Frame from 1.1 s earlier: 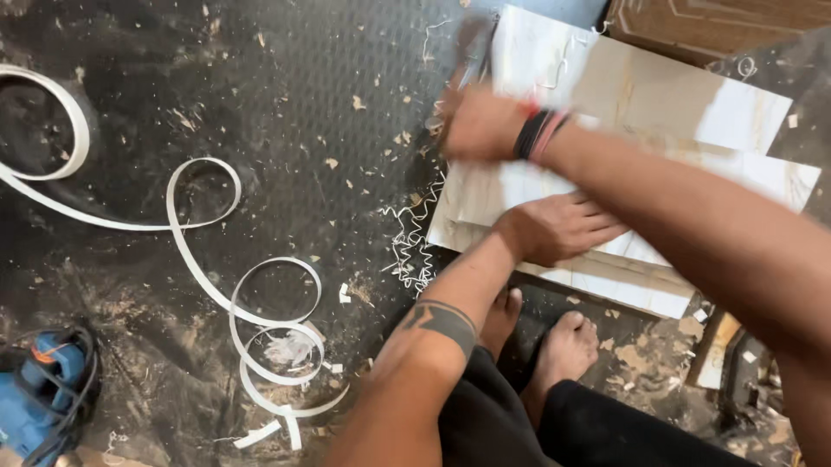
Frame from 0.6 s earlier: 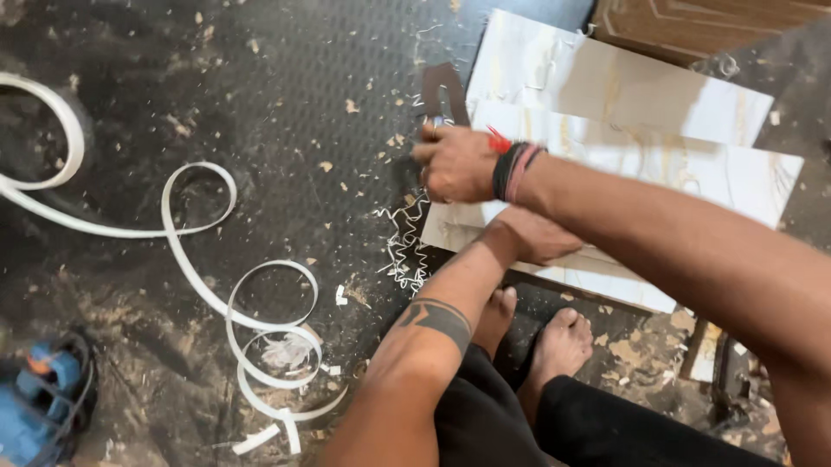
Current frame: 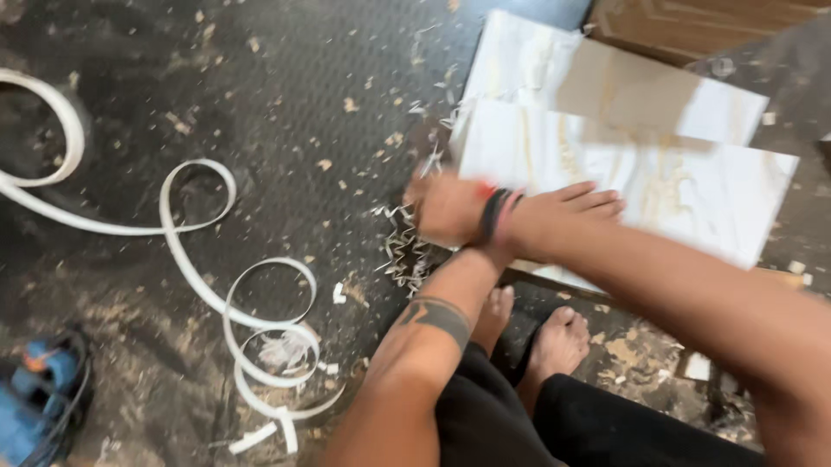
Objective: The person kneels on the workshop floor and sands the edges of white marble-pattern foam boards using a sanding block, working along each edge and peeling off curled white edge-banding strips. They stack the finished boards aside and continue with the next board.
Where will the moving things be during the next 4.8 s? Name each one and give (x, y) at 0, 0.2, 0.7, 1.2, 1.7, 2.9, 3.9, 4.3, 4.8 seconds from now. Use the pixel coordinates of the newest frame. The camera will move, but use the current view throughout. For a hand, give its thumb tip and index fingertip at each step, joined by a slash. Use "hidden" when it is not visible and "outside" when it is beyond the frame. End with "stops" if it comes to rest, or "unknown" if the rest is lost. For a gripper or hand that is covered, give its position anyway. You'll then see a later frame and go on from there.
dark slotted metal plane blade: (427, 166) (478, 114) (653, 227) (565, 206) (716, 268) (685, 257) (572, 197) (579, 212) (656, 179)
left hand: (587, 245)/(625, 217) (584, 249)/(621, 216) (554, 239)/(592, 208) (605, 226)/(617, 182) (751, 319)/(773, 295) (697, 298)/(719, 262) (612, 171)/(598, 153) (538, 237)/(523, 212) (460, 358)/(462, 337)
right hand: (435, 214)/(439, 208) (456, 189)/(453, 186) (666, 179)/(662, 175) (657, 202)/(657, 197) (773, 311)/(767, 299) (729, 297)/(733, 283) (630, 154)/(614, 152) (630, 177)/(628, 171) (498, 231)/(482, 250)

